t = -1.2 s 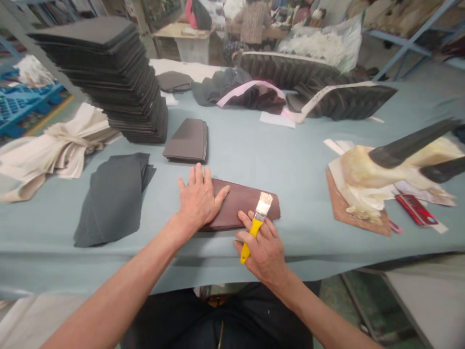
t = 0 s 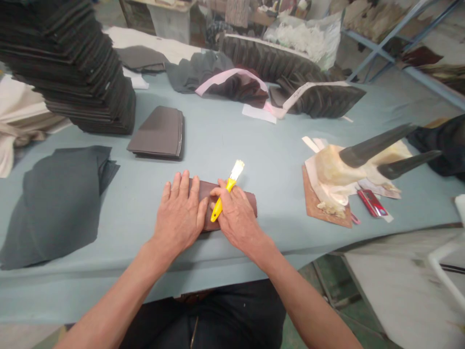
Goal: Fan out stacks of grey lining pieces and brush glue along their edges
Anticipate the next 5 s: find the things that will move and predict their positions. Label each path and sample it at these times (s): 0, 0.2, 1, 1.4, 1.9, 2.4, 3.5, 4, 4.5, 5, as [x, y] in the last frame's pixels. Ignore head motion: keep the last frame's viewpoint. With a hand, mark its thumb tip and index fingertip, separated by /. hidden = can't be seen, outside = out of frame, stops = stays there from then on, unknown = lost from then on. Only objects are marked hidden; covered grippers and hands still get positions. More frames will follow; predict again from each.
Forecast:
yellow-handled glue brush: [228, 189] [237, 187] [239, 185] [237, 184] [279, 197] [270, 195] [275, 182] [272, 187] [273, 184] [271, 180]
brown leather piece with grey back: [211, 203] [211, 203] [211, 203] [211, 203] [211, 203] [217, 205] [226, 205] [222, 203] [219, 204] [212, 201]
left hand: [204, 200]/[196, 179] [205, 201]/[195, 180] [208, 199]/[191, 176] [205, 196]/[186, 174] [211, 199]/[199, 175] [231, 204]/[226, 181] [240, 185]/[233, 172] [232, 182]/[232, 171] [229, 188]/[224, 177] [192, 190]/[183, 186]
right hand: [216, 205]/[211, 197] [221, 202]/[219, 192] [224, 201]/[221, 192] [223, 202]/[220, 189] [262, 203]/[263, 196] [252, 200]/[256, 196] [255, 188]/[260, 184] [253, 192]/[259, 188] [253, 188]/[258, 187] [248, 184]/[258, 183]

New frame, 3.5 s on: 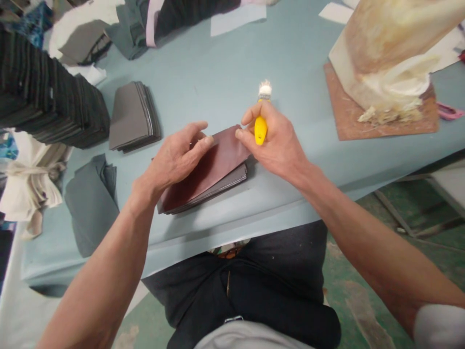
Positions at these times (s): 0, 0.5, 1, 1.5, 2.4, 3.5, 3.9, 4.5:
yellow-handled glue brush: [262, 113] [260, 123] [253, 117] [246, 113] [204, 136] [207, 152] [206, 151] [211, 152]
brown leather piece with grey back: [206, 170] [202, 170] [198, 171] [191, 170] [168, 204] [117, 112] [129, 118] [131, 122]
left hand: [211, 139]/[208, 127] [204, 140]/[207, 126] [195, 149]/[196, 139] [151, 168]/[153, 167] [101, 233]/[151, 207] [117, 119]/[108, 105] [139, 138]/[133, 124] [144, 149]/[130, 125]
right hand: [238, 135]/[243, 126] [236, 141]/[244, 132] [226, 136]/[239, 131] [215, 134]/[237, 127] [175, 151]/[202, 138] [188, 167]/[197, 171] [187, 166]/[195, 170] [194, 169]/[203, 171]

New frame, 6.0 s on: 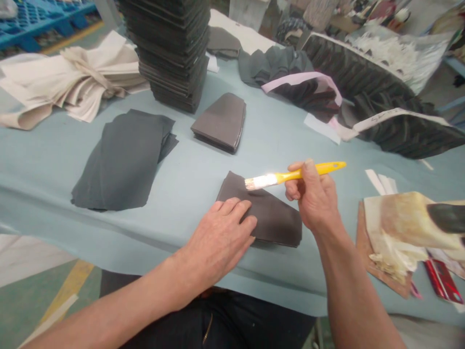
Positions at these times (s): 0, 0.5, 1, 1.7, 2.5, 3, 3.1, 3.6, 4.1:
yellow-handled glue brush: [294, 175] [273, 144] [268, 142] [268, 131] [290, 142] [316, 159] [325, 163] [350, 181] [345, 155]
left hand: [251, 234]/[250, 225] [247, 212]/[252, 211] [247, 212]/[254, 208] [245, 214]/[255, 208] [245, 212]/[256, 206] [241, 214]/[254, 207] [242, 214]/[253, 206] stops
right hand: [305, 157]/[287, 171] [271, 124]/[266, 147] [257, 130]/[258, 154] [249, 120]/[254, 146] [269, 141]/[273, 163] [286, 162]/[293, 179] [294, 167]/[298, 183] [332, 181]/[326, 199] [324, 147]/[311, 169]

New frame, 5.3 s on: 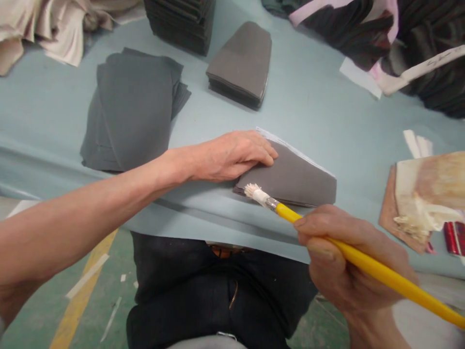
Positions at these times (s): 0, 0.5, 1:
yellow-handled glue brush: [338, 246] [308, 231] [301, 232]
right hand: [294, 238]/[292, 234] [276, 214]/[276, 221] [258, 213]/[262, 220]

